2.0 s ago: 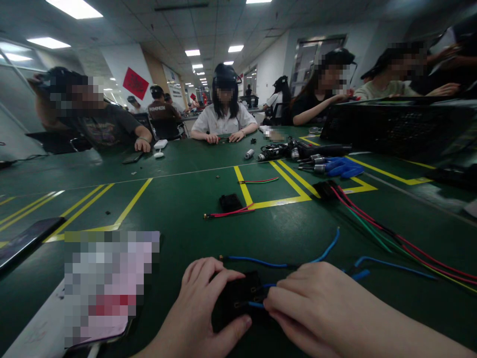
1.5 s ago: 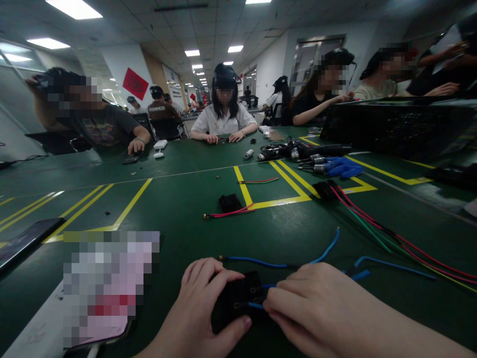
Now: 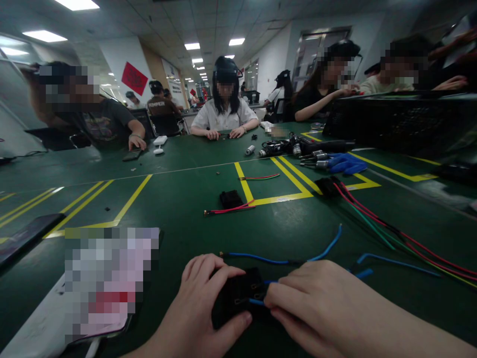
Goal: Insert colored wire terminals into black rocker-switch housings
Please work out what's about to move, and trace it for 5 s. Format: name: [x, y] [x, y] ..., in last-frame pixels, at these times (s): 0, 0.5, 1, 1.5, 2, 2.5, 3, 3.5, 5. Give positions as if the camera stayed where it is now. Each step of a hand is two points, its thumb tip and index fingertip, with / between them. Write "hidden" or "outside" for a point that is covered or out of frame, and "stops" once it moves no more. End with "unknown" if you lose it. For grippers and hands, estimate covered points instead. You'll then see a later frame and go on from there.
right hand: [279, 306]/[274, 317] [280, 305]/[275, 318] [280, 306]/[276, 319] [280, 306]/[275, 318] [279, 306]/[274, 319] [280, 310]/[278, 325] [282, 317]/[279, 329] [283, 307]/[277, 322] [282, 311]/[281, 328]

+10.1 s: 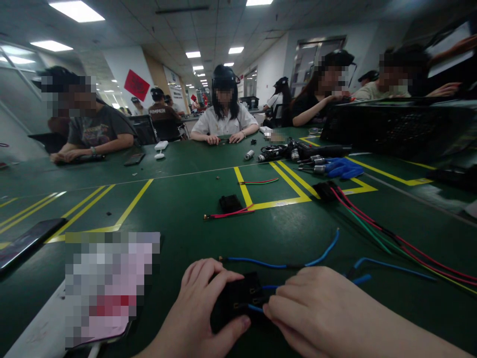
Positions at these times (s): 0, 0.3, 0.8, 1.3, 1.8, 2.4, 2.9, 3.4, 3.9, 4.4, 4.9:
left hand: [231, 316]/[245, 284] [232, 318]/[245, 285] [231, 316]/[244, 284] [231, 317]/[244, 285] [232, 319]/[244, 285] [233, 318]/[244, 286] [233, 318]/[244, 285] [235, 320]/[243, 287] [236, 324]/[244, 288] stops
right hand: [279, 315]/[276, 328] [279, 313]/[277, 325] [275, 308]/[272, 321] [280, 320]/[279, 332] [281, 304]/[273, 323] [285, 313]/[275, 328] [285, 305]/[276, 323] [288, 299]/[275, 321] [288, 304]/[275, 324] [288, 309]/[280, 329] [287, 302]/[279, 325]

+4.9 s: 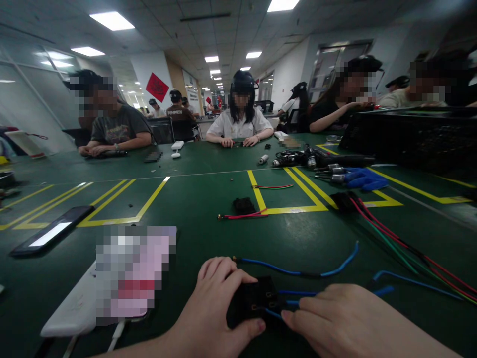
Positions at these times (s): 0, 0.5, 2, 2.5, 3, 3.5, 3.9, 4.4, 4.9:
blue wire with brass terminal: [277, 315] [276, 313] [279, 306] [278, 316] [279, 308] [279, 293] [273, 281] [274, 271] [285, 272]
right hand: [303, 308]/[294, 329] [302, 314]/[292, 331] [306, 306]/[293, 319] [307, 324]/[295, 332] [306, 307]/[292, 319] [304, 300]/[287, 309] [301, 288]/[275, 289] [303, 275]/[271, 272] [297, 287]/[287, 298]

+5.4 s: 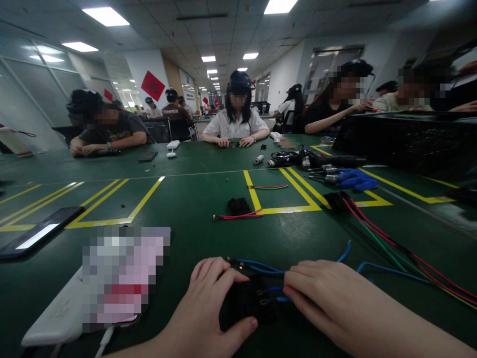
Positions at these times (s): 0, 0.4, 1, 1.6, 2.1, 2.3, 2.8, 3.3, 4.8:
right hand: [288, 288]/[289, 303] [290, 293]/[291, 309] [290, 293]/[290, 311] [290, 294]/[286, 309] [293, 296]/[287, 310] [293, 297]/[287, 311] [294, 297]/[286, 308] [294, 296]/[288, 310] [297, 283]/[299, 306]

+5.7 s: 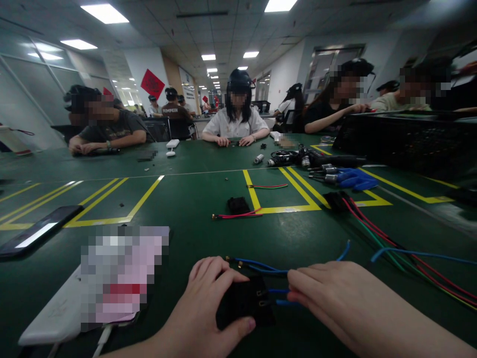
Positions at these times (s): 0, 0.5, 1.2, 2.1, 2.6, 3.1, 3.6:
right hand: [296, 290]/[297, 302] [293, 302]/[291, 312] [288, 296]/[292, 310] [287, 294]/[288, 307] [287, 297]/[288, 314] [289, 298]/[284, 314] [289, 297]/[288, 311]

